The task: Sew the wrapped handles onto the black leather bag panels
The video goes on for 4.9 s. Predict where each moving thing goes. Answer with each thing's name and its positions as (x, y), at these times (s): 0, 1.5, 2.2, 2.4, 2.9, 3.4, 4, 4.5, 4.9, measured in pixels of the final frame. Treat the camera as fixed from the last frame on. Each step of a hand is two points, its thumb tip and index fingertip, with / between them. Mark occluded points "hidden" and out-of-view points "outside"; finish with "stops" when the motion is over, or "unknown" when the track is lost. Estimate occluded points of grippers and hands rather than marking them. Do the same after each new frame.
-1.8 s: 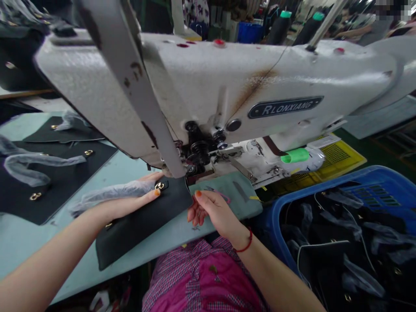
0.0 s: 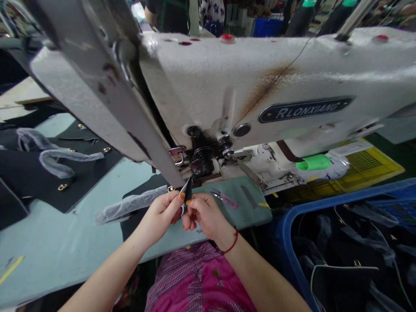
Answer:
black leather panel with wrapped handle: (146, 201) (141, 200) (153, 215) (154, 214) (143, 216) (145, 215) (145, 214) stops
left hand: (186, 194)/(181, 211) (170, 194)/(161, 212) (177, 233)/(183, 251) (185, 222)/(198, 214) (174, 208)/(176, 214) (174, 209)/(178, 210) (189, 210)/(187, 222) (191, 210)/(190, 219) unknown
right hand: (189, 203)/(189, 214) (185, 200)/(186, 219) (197, 204)/(199, 195) (203, 202)/(196, 201) (193, 200)/(195, 201) (192, 202)/(194, 216) (192, 204)/(194, 218) (196, 200)/(199, 218) (193, 206)/(200, 216)

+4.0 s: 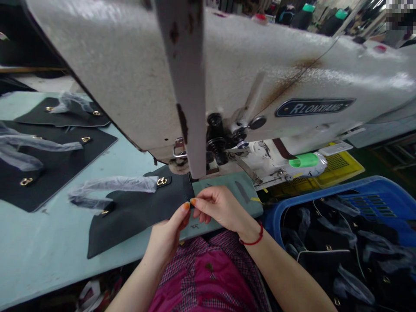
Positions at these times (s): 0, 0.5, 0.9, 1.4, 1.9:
black leather panel with wrapped handle: (140, 211) (138, 209) (140, 207) (144, 208) (150, 200)
right hand: (191, 199)/(193, 213) (196, 195)/(198, 213) (191, 201)/(199, 211) (192, 198)/(192, 204) (194, 197)/(197, 206)

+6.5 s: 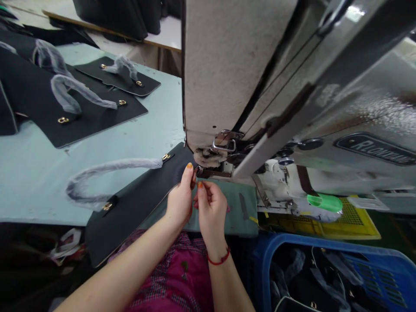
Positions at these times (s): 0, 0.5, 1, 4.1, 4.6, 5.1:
black leather panel with wrapped handle: (138, 201) (134, 201) (145, 220) (137, 223) (193, 122) (193, 122)
black leather panel with wrapped handle: (81, 104) (81, 104) (81, 104) (81, 104) (79, 103) (129, 161)
left hand: (192, 170)/(196, 187) (190, 147)/(191, 139) (195, 162)/(195, 151) (133, 191)/(139, 169) (52, 124)/(46, 109) (114, 167)/(119, 158)
right hand: (201, 185)/(195, 188) (185, 166)/(182, 187) (188, 170)/(191, 191) unknown

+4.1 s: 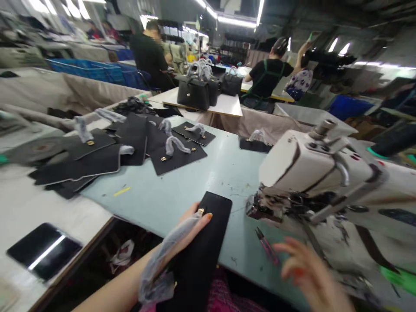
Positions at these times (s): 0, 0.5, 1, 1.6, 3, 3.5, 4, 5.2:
black leather panel with wrapped handle: (202, 247) (247, 172) (247, 172) (247, 172) (247, 172) hidden hidden hidden
black leather panel with wrapped handle: (177, 152) (176, 152) (194, 193) (212, 229) (211, 173) (227, 182) (226, 191) (222, 184)
left hand: (207, 218)/(207, 201) (161, 163)/(159, 154) (184, 196)/(186, 189) (199, 245)/(197, 236) (227, 214)/(220, 210) (242, 196)/(238, 190) (243, 197)/(241, 196) (243, 198)/(242, 194)

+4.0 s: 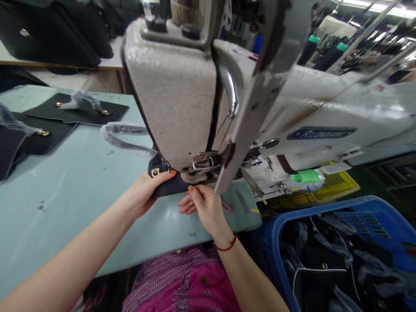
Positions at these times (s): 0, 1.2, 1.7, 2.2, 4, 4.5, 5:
black leather panel with wrapped handle: (164, 172) (158, 166) (152, 161) (145, 160) (144, 197) (144, 197) (141, 195)
pink thread snips: (226, 206) (226, 206) (226, 206) (226, 206) (177, 177) (218, 214) (223, 207)
left hand: (175, 174)/(178, 172) (177, 175)/(178, 169) (176, 178)/(174, 170) (177, 183)/(173, 182) (114, 117)/(120, 125) unknown
right hand: (191, 185)/(185, 197) (184, 180)/(171, 193) (184, 181)/(172, 197) (186, 182)/(179, 202) (179, 185)/(182, 187) (219, 221)/(215, 212) (188, 200)/(183, 203)

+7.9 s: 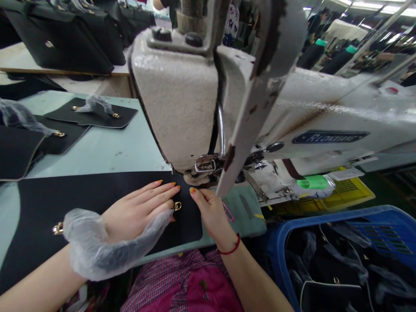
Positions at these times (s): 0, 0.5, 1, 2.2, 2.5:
black leather panel with wrapped handle: (107, 212) (115, 216) (130, 212) (126, 209) (120, 215)
left hand: (169, 215)/(173, 206) (161, 214)/(167, 198) (159, 211)/(163, 200) (166, 212)/(167, 200) (164, 213)/(170, 200)
right hand: (192, 190)/(197, 206) (195, 204)/(201, 221) (196, 209)/(199, 227) (193, 196)/(196, 211) (195, 198)/(202, 215)

